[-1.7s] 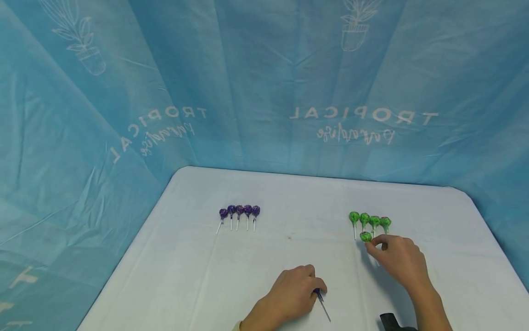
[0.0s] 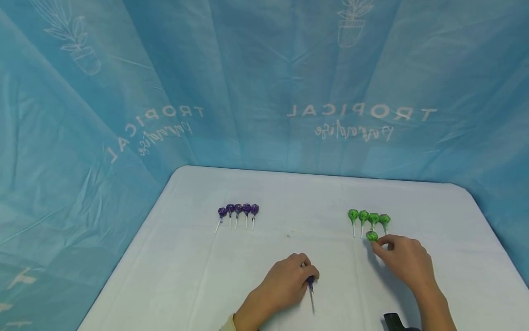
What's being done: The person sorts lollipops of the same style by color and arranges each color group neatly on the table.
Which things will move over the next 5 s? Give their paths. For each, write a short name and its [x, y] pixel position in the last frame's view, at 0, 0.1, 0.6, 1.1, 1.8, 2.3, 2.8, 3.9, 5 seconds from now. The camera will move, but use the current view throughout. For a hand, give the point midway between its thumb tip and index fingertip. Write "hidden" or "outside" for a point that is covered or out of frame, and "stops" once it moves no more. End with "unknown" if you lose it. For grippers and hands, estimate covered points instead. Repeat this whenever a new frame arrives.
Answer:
green lollipop: [372, 236] [373, 236] [385, 232] [397, 225] [396, 221] stops
purple lollipop: [310, 281] [309, 280] [300, 274] [292, 268] [289, 264] [282, 257] [271, 245] [264, 220] [264, 213]
left hand: [314, 280] [313, 280] [304, 272] [295, 266] [291, 263] [284, 254] [273, 243] [266, 217] [265, 209]
right hand: [377, 248] [379, 247] [390, 242] [403, 236] [403, 233] stops

